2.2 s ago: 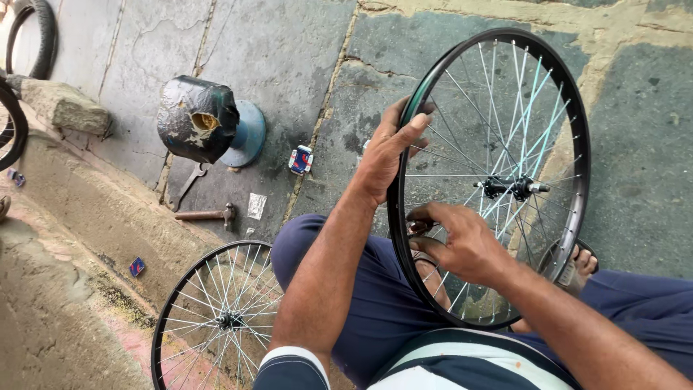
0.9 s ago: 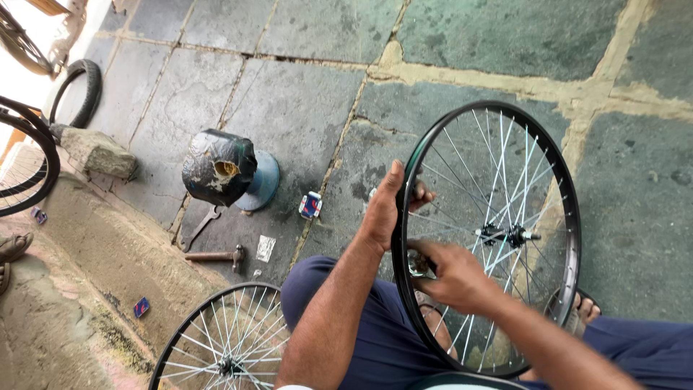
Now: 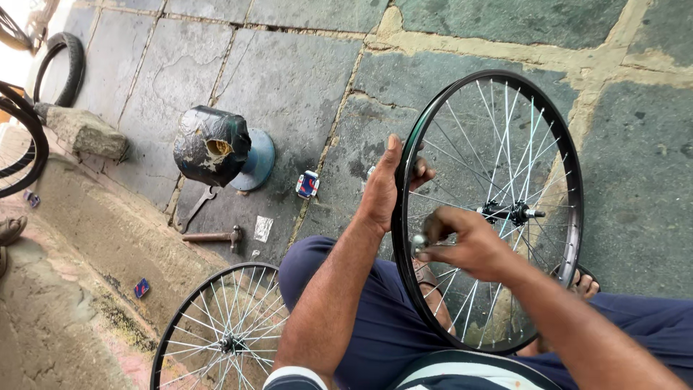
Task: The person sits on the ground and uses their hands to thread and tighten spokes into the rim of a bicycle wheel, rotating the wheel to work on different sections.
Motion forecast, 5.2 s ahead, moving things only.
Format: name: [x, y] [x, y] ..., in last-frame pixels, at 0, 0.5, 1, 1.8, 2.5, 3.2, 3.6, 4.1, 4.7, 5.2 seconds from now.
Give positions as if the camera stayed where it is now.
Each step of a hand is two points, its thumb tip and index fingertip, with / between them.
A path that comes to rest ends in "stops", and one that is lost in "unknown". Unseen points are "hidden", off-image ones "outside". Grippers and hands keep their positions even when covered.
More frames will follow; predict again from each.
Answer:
black-rimmed spoked bicycle wheel: [492, 212] [511, 217] [526, 211] [485, 211] [476, 203] [490, 205] [489, 203] [491, 200] [494, 203] [498, 203]
small round metal spoke wrench: [420, 242] [445, 244] [536, 236] outside [437, 228] [416, 245] [418, 247] [426, 243] stops
left hand: [387, 142]/[420, 151] [414, 129]/[457, 143] [539, 149]/[532, 124] [448, 105]/[400, 57] [419, 176]/[406, 115] [422, 175]/[416, 127] [426, 174]/[421, 126] [429, 172]/[422, 123] stops
right hand: [410, 259]/[417, 245] [450, 265]/[451, 249] [534, 260]/[541, 244] outside [440, 248]/[440, 230] [416, 253]/[409, 231] [418, 253]/[418, 232] [415, 259]/[412, 234] [423, 254]/[424, 234] [420, 253]/[424, 233]

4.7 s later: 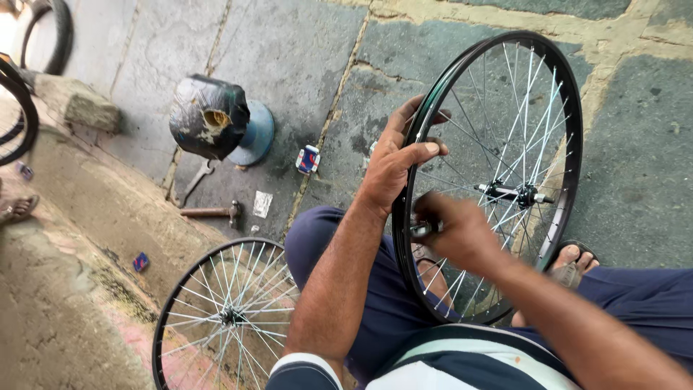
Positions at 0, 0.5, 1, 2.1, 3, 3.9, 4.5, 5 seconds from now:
small round metal spoke wrench: [422, 229] [419, 231] [419, 226] [426, 250] [422, 234] [418, 237] [417, 238] [413, 232]
left hand: [431, 151]/[425, 98] [430, 151]/[425, 96] [431, 150]/[424, 94] [408, 113]/[428, 117] [402, 129]/[421, 143] stops
right hand: [415, 236]/[417, 216] [411, 235]/[416, 215] [417, 241]/[420, 225] [425, 258]/[418, 250] [416, 248]/[414, 227] [417, 246]/[417, 224] [413, 248]/[411, 227] [416, 242]/[419, 228]

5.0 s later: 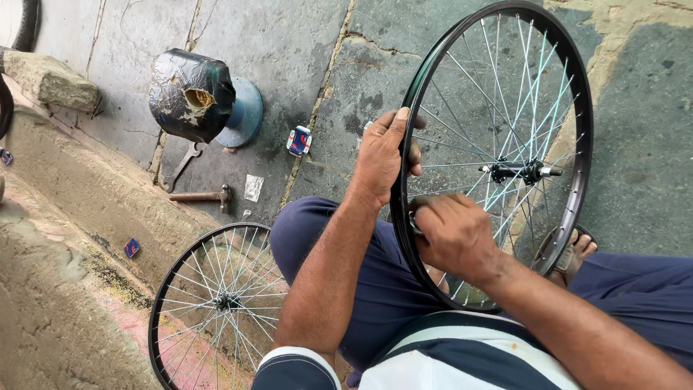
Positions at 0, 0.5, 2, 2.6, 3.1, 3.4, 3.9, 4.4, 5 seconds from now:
small round metal spoke wrench: [414, 220] [419, 226] [418, 220] [418, 238] [425, 212] [410, 218] [418, 224] [418, 221] [412, 219]
left hand: [403, 113]/[422, 126] [403, 113]/[423, 124] [399, 110]/[419, 123] [422, 104]/[407, 85] [420, 122]/[411, 91] [420, 120]/[407, 91] [425, 126]/[413, 95] stops
right hand: [417, 229]/[419, 215] [419, 233]/[412, 212] [413, 232]/[415, 215] [419, 248]/[416, 237] [425, 225]/[421, 210] [412, 228]/[409, 217] [419, 233]/[417, 209] [412, 239]/[409, 214] [418, 244]/[417, 210]

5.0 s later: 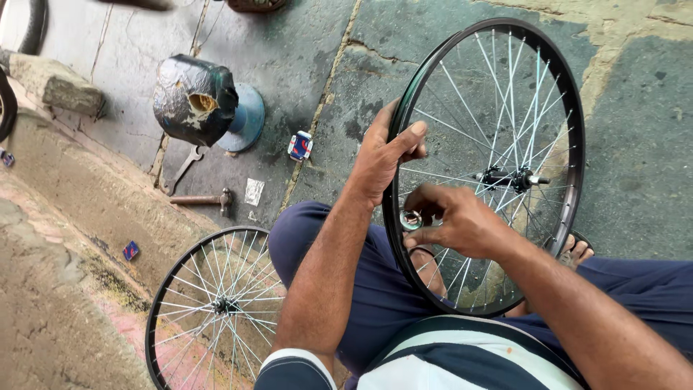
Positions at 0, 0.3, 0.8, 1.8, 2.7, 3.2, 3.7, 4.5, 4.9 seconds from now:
small round metal spoke wrench: [410, 219] [422, 220] [415, 221] [411, 219] [411, 240] [412, 217] [413, 220] [411, 221] [417, 221]
left hand: [421, 126]/[413, 101] [426, 125]/[416, 100] [426, 123]/[418, 99] [423, 125]/[414, 101] [413, 128]/[405, 89] [406, 109]/[411, 99] [406, 114]/[406, 101] stops
right hand: [416, 244]/[416, 210] [409, 235]/[402, 205] [415, 232]/[415, 209] [414, 238]/[416, 222] [411, 240]/[405, 235] [417, 220]/[413, 208] [410, 234]/[407, 211] [421, 228]/[426, 224] [407, 234]/[401, 211]

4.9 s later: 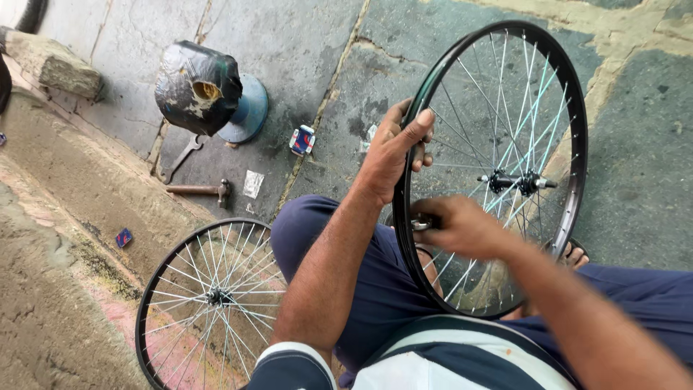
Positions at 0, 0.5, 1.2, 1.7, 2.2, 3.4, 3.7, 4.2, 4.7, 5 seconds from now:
small round metal spoke wrench: [422, 223] [413, 229] [414, 211] [419, 218] [415, 214] [415, 214] [418, 215] [417, 212] [448, 202] [429, 200]
left hand: [423, 116]/[421, 103] [432, 125]/[419, 89] [423, 119]/[417, 98] [427, 123]/[421, 101] [424, 123]/[420, 102] [424, 124]/[420, 103] [426, 123]/[422, 101] [426, 127]/[422, 103] stops
right hand: [411, 235]/[406, 213] [419, 231]/[414, 228] [414, 223]/[413, 213] [419, 227]/[421, 208] [411, 232]/[416, 218] [413, 229]/[416, 215] [415, 233]/[413, 205] [416, 236]/[418, 217] [441, 226]/[448, 211] [424, 218]/[425, 201]

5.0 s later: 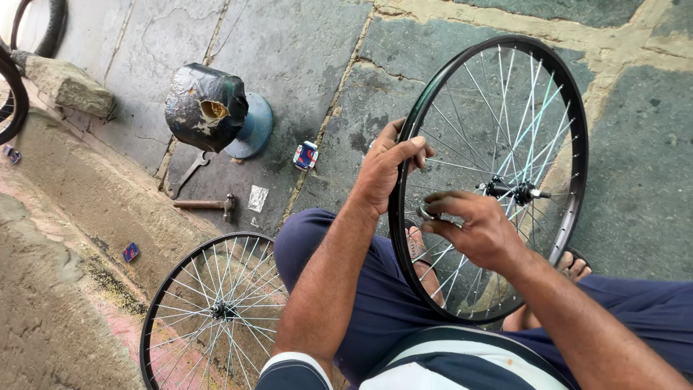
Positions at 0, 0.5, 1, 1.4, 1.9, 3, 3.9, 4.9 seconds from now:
small round metal spoke wrench: [428, 211] [414, 218] [413, 222] [413, 222] [418, 224] [424, 224] [416, 212] [422, 216]
right hand: [424, 229]/[425, 212] [420, 217]/[412, 212] [411, 237]/[408, 221] [410, 237]/[410, 222] [408, 236]/[413, 220] [416, 238]/[420, 222] [423, 222]/[418, 213] [418, 227]/[426, 213]

